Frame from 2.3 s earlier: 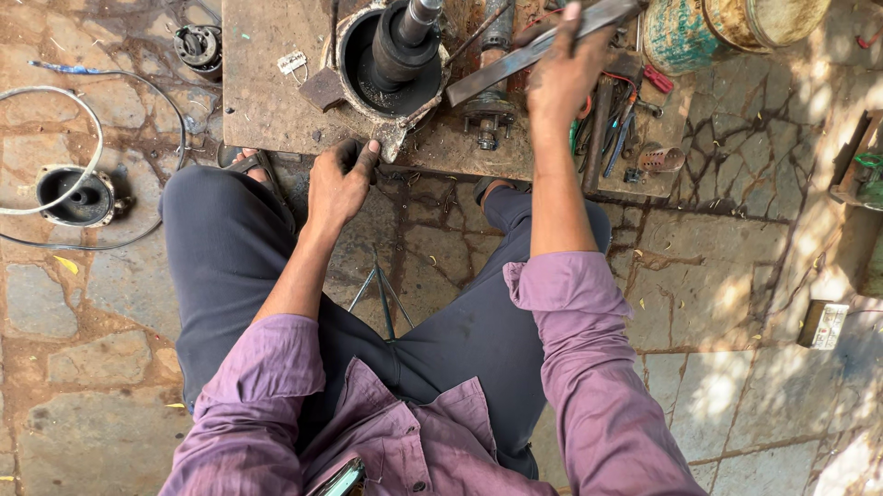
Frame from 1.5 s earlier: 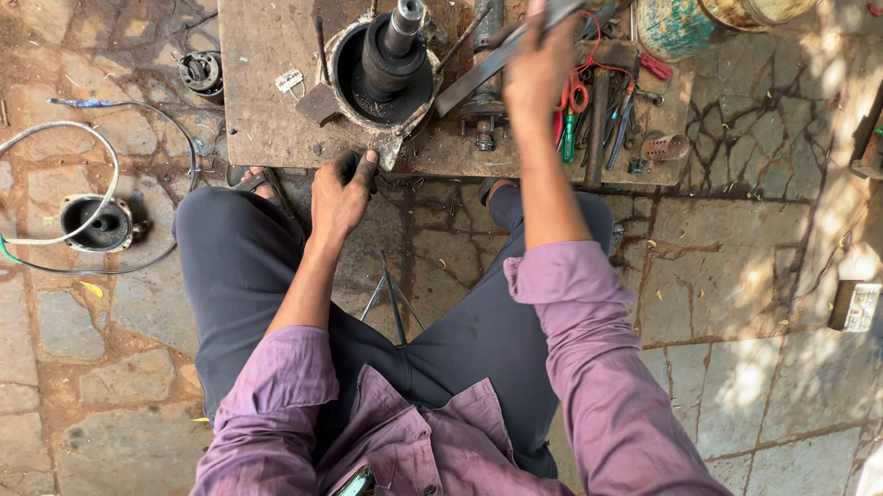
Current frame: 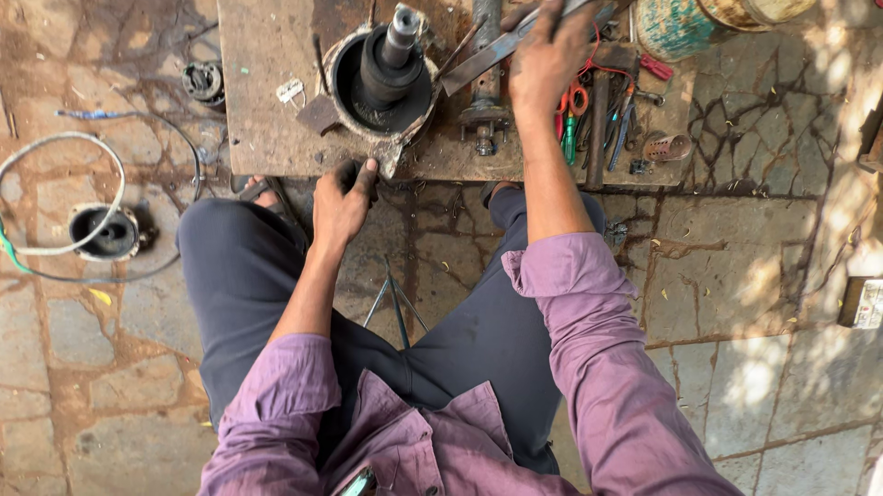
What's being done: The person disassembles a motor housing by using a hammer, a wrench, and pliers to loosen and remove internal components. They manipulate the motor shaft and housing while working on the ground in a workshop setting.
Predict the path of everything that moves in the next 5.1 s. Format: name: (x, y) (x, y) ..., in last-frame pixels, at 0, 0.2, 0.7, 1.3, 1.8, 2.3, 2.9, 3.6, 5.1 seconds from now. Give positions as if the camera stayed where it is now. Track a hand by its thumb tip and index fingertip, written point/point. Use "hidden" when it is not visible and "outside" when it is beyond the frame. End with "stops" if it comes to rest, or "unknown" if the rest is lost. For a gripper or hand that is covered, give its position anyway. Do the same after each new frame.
flat metal file: (513, 41) (510, 40) (504, 45) (516, 45) (520, 41) (519, 42) (513, 51) (514, 51) (477, 83)
right hand: outside outside (522, 10)/outside (536, 12)/outside (535, 12)/(532, 2) (542, 6)/outside (536, 14)/(539, 3) (530, 18)/(525, 13) (510, 43)/(522, 34)

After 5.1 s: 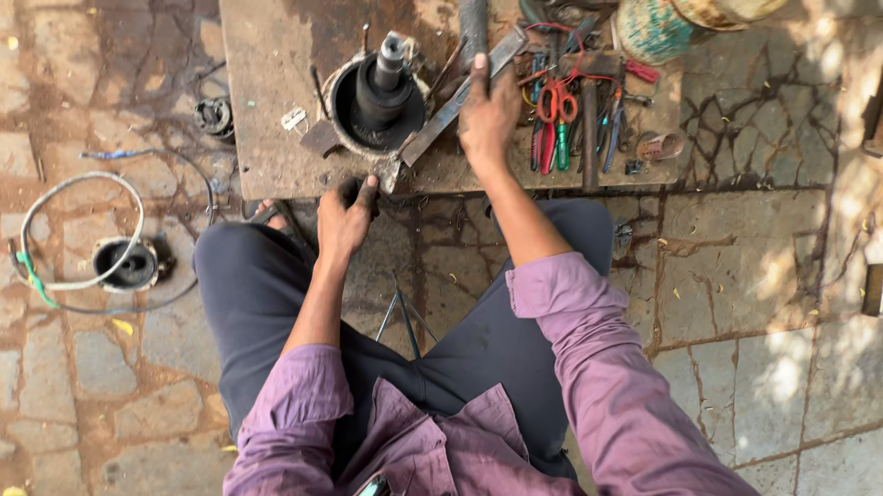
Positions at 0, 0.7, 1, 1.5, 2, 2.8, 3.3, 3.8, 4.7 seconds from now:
flat metal file: (464, 95) (477, 90) (471, 95) (487, 93) (494, 86) (494, 89) (473, 103) (487, 106) (489, 152)
left hand: (373, 174)/(372, 199) (372, 171)/(372, 195) (372, 172)/(371, 196) (369, 173)/(368, 196) (366, 175)/(367, 198) (365, 172)/(365, 195) (367, 172)/(366, 195) (369, 170)/(368, 193) (363, 164)/(354, 169)
right hand: (490, 56)/(502, 48) (509, 55)/(517, 46) (501, 62)/(510, 53) (514, 61)/(514, 58) (514, 63)/(518, 62) (510, 65)/(516, 67) (498, 70)/(514, 66) (509, 86)/(497, 86) (510, 145)/(501, 140)

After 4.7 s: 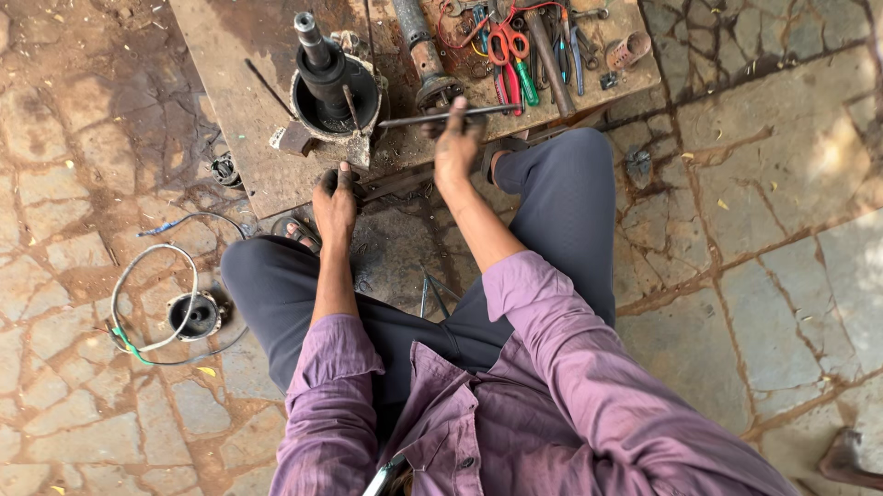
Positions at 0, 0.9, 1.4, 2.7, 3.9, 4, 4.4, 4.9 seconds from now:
flat metal file: (450, 114) (432, 114) (434, 117) (430, 121) (441, 121) (428, 122) (436, 119) (424, 121)
right hand: (462, 99)/(459, 101) (445, 95)/(436, 98) (444, 100)/(435, 104) (446, 107)/(431, 114) (452, 110)/(440, 109) (446, 111)/(434, 113) (439, 109)/(428, 109) (428, 116)/(425, 106)

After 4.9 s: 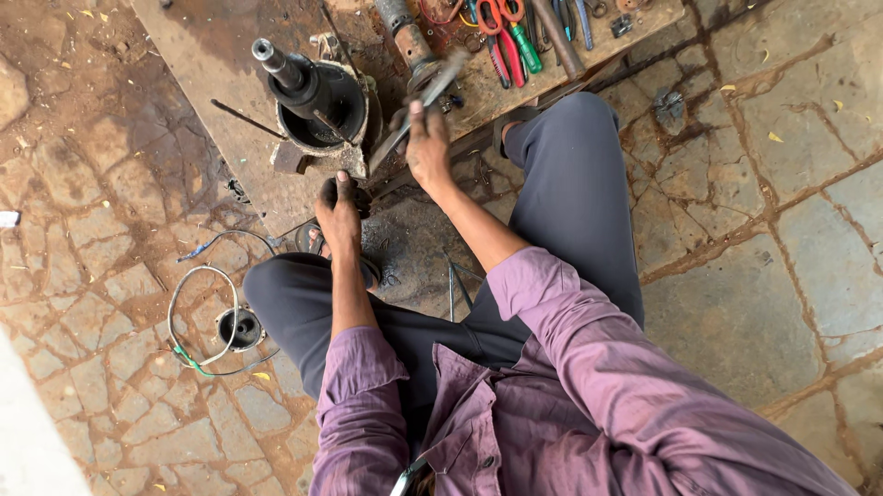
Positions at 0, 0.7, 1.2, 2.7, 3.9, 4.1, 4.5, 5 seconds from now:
flat metal file: (417, 112) (434, 107) (420, 109) (415, 98) (388, 131) (391, 133) (385, 130) (384, 130)
right hand: (419, 106)/(415, 94) (428, 106)/(419, 97) (415, 100)/(410, 102) (404, 98)/(406, 92) (375, 141)/(375, 131) (379, 139)/(377, 131) (370, 135)/(367, 131) (375, 134)/(376, 127)

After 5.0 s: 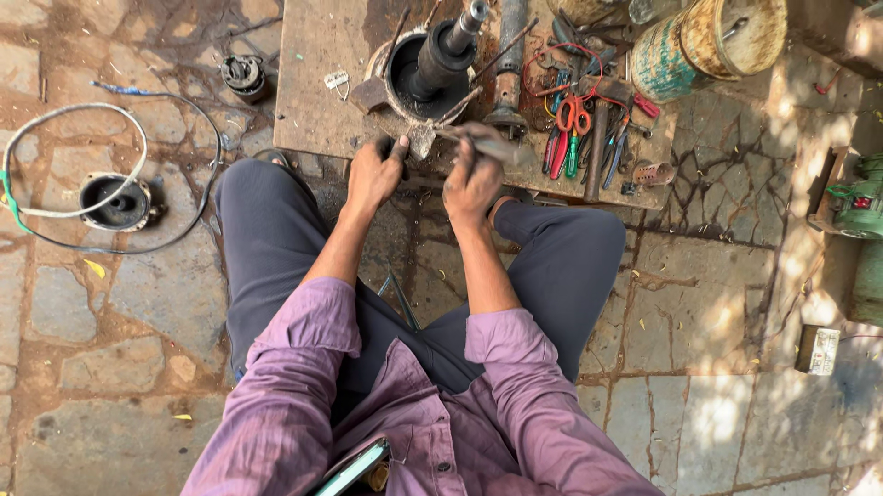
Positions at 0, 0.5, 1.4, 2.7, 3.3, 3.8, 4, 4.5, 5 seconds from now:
flat metal file: (475, 142) (485, 137) (485, 162) (469, 164) (479, 178) (476, 172) stops
right hand: (468, 140)/(468, 134) (474, 135)/(472, 129) (461, 154)/(458, 147) (456, 159)/(451, 154) (456, 171)/(459, 161) (456, 163)/(457, 155) (450, 164)/(452, 157) (457, 162)/(451, 155) (450, 168)/(453, 164)

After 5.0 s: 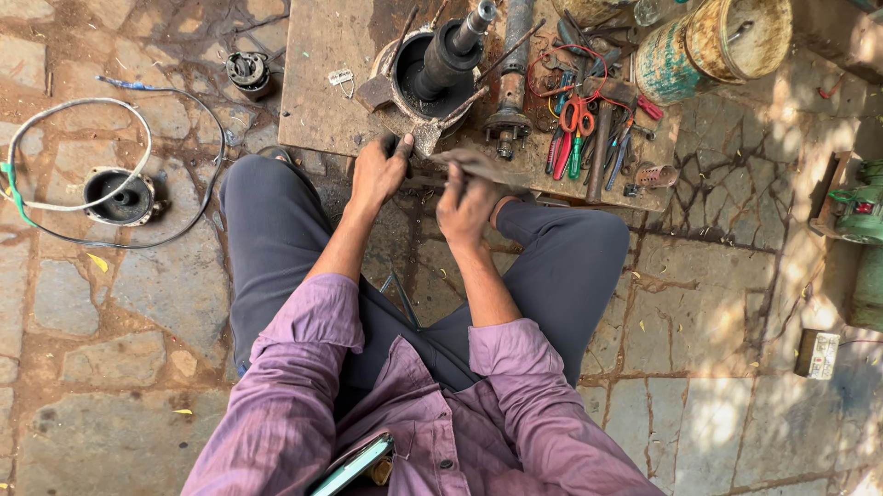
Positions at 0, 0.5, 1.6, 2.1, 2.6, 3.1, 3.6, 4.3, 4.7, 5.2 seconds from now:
flat metal file: (477, 168) (490, 175) (607, 91) (610, 73) (601, 64) (619, 92) (581, 123) (587, 78) (467, 72) (430, 87)
motor housing with rotor shaft: (432, 76) (432, 76) (432, 76) (432, 76) (436, 77) (361, 110) (379, 119) (378, 98) (368, 91) (342, 108)
left hand: (408, 137)/(402, 157) (409, 134)/(403, 154) (400, 117)/(376, 111) (448, 52)/outside (516, 37)/(491, 18) outside/(254, 46) (214, 15)/(251, 65) outside/(248, 49) (247, 14)/(246, 74) (155, 21)/(183, 77)
right hand: (456, 167)/(458, 162) (463, 166)/(468, 157) (621, 73)/(601, 79) (625, 53)/(596, 73) (612, 43)/(586, 65) (614, 89)/(602, 92) (619, 102)/(599, 121) (596, 67)/(584, 86) (451, 60)/(466, 91) (416, 55)/(431, 91)

